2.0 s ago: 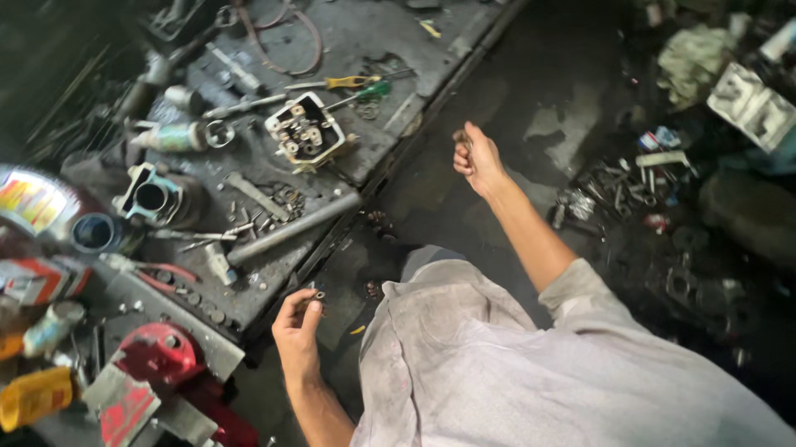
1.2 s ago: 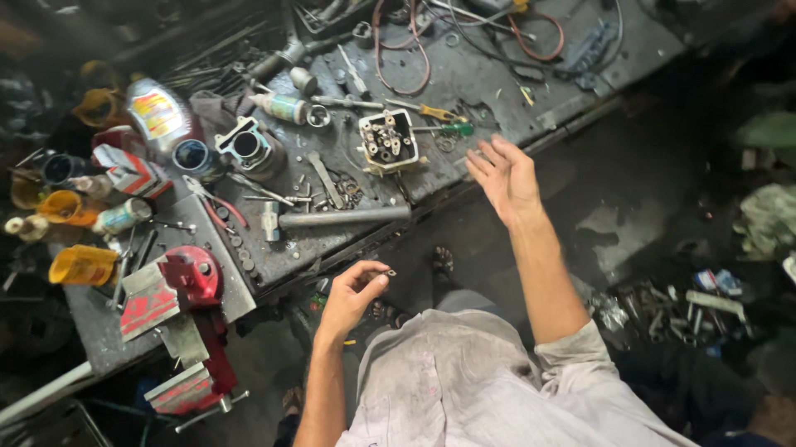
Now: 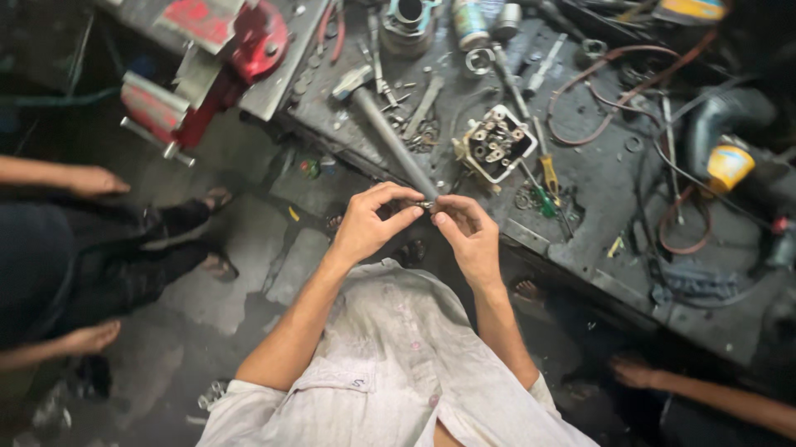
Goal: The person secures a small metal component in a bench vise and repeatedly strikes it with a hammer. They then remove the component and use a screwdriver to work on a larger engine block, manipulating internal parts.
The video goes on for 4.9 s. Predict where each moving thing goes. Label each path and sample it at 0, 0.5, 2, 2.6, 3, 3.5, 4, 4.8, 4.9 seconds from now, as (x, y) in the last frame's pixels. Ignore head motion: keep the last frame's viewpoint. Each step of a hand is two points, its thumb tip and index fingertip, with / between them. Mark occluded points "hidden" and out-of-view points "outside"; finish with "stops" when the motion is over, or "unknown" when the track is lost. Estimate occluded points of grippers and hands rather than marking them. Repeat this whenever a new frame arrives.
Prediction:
hammer with grey metal handle: (386, 132) (386, 132) (386, 132) (386, 132) (386, 132) (387, 138) (356, 96) (197, 0) (221, 23)
small metal component: (427, 205) (399, 212) (343, 165) (348, 112) (233, 32) (251, 53) (255, 57) stops
left hand: (417, 213)/(417, 196) (393, 221)/(390, 205) (325, 167)/(329, 154) (328, 114)/(329, 103) (221, 40)/(225, 29) (239, 57)/(246, 51) (244, 58)/(252, 51) stops
right hand: (439, 216)/(440, 199) (410, 215)/(411, 205) (356, 173)/(360, 166) (367, 126)/(374, 113) (397, 121)/(399, 116) (400, 167)/(420, 153) (392, 104)/(387, 118) (266, 49)/(271, 61) (270, 60)/(278, 72)

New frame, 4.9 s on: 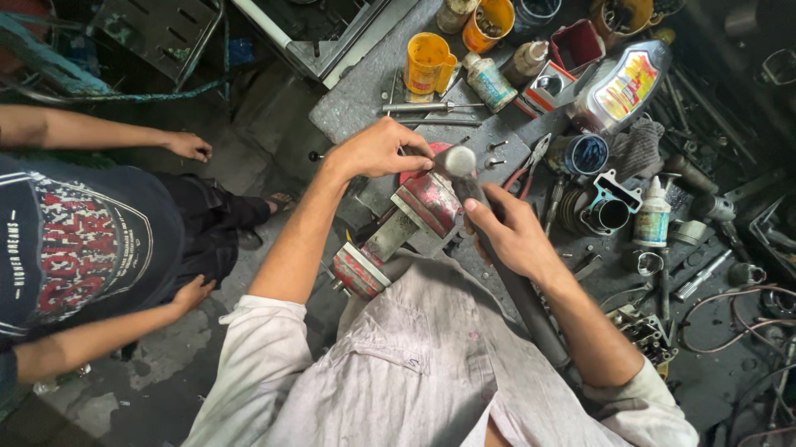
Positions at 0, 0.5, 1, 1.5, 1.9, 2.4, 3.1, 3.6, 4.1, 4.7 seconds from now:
hammer with grey metal handle: (500, 248) (516, 263) (509, 243) (518, 252) (500, 258) (497, 261) (497, 257) (496, 259) (493, 258) (498, 249)
right hand: (468, 204)/(462, 203) (483, 206)/(473, 207) (499, 210)/(485, 195) (482, 209)/(474, 209) (469, 203)/(465, 209) (468, 200)/(463, 208) (471, 201)/(467, 209) (465, 205)/(463, 212) (465, 208)/(462, 214) (486, 203)/(479, 205)

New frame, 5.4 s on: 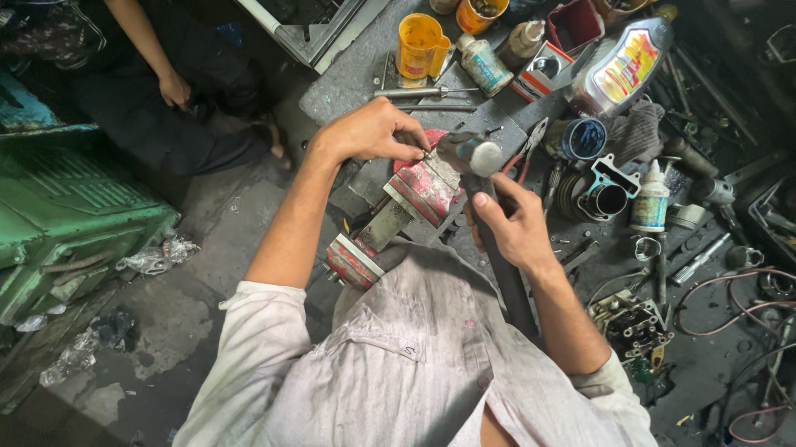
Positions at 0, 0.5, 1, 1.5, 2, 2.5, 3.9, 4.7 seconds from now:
hammer with grey metal handle: (500, 238) (498, 236) (488, 241) (495, 242) (484, 247) (481, 252) (494, 230) (482, 248)
right hand: (478, 196)/(471, 198) (472, 193)/(467, 192) (461, 192)/(458, 191) (472, 195)/(466, 195) (452, 194)/(450, 201) (451, 198)/(449, 203) (471, 193)/(465, 189) (450, 195)/(446, 194)

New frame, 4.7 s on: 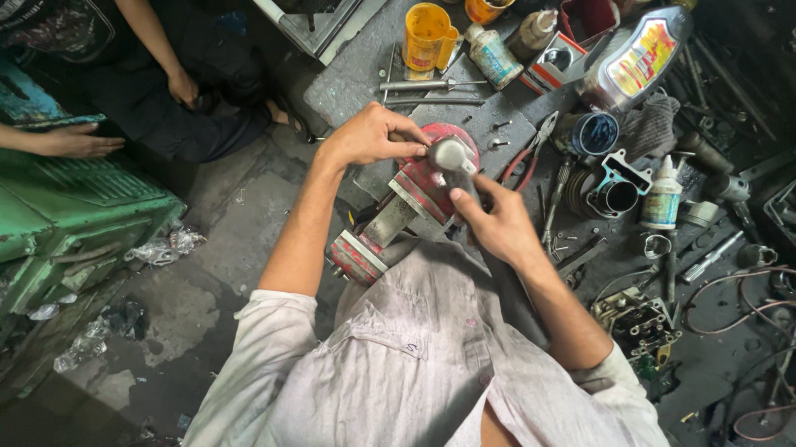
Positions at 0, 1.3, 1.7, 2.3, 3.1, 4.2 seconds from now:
hammer with grey metal handle: (490, 246) (522, 234) stops
small metal component: (428, 149) (405, 237) (392, 249) (382, 212) (435, 141) (441, 142)
left hand: (418, 152)/(425, 141) (403, 252)/(403, 229) (397, 255)/(394, 242) (381, 217)/(386, 197) (426, 149)/(433, 132) (441, 156)/(439, 137)
right hand: (459, 192)/(454, 190) (511, 222)/(524, 214) (501, 222)/(507, 213) (506, 211)/(509, 201) (504, 217)/(510, 209) (508, 231)/(529, 217)

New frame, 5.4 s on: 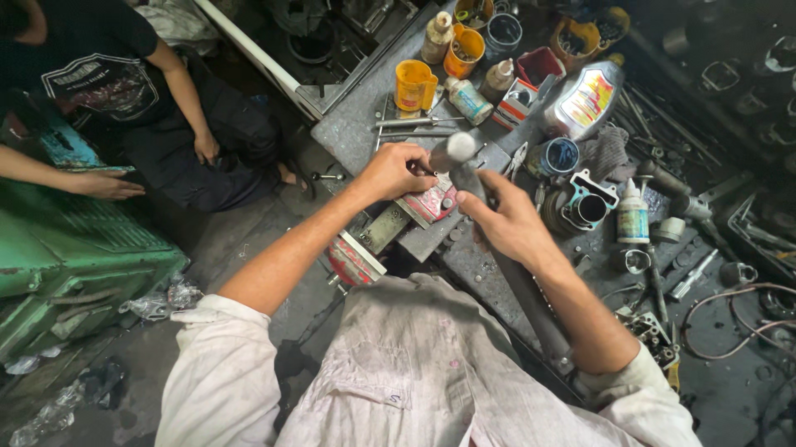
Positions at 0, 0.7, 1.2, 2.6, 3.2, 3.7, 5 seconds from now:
hammer with grey metal handle: (502, 248) (495, 250) (492, 248) (495, 233) (509, 251) (505, 295) (500, 289)
right hand: (459, 198)/(462, 182) (453, 197)/(459, 183) (452, 198)/(458, 185) (466, 186)/(467, 180) (484, 201)/(487, 191) (479, 247)/(493, 234) (481, 249)/(491, 241)

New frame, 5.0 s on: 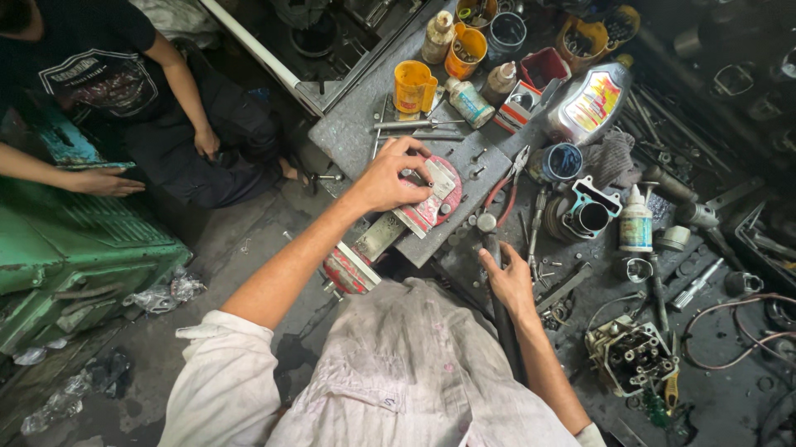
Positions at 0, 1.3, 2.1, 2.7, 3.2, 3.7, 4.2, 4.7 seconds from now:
hammer with grey metal handle: (500, 292) (501, 295) (497, 258) (500, 255) (503, 248) stops
right hand: (481, 252)/(492, 243) (484, 252)/(495, 243) (468, 204)/(465, 205) (470, 199)/(466, 199) (475, 195)/(470, 195) stops

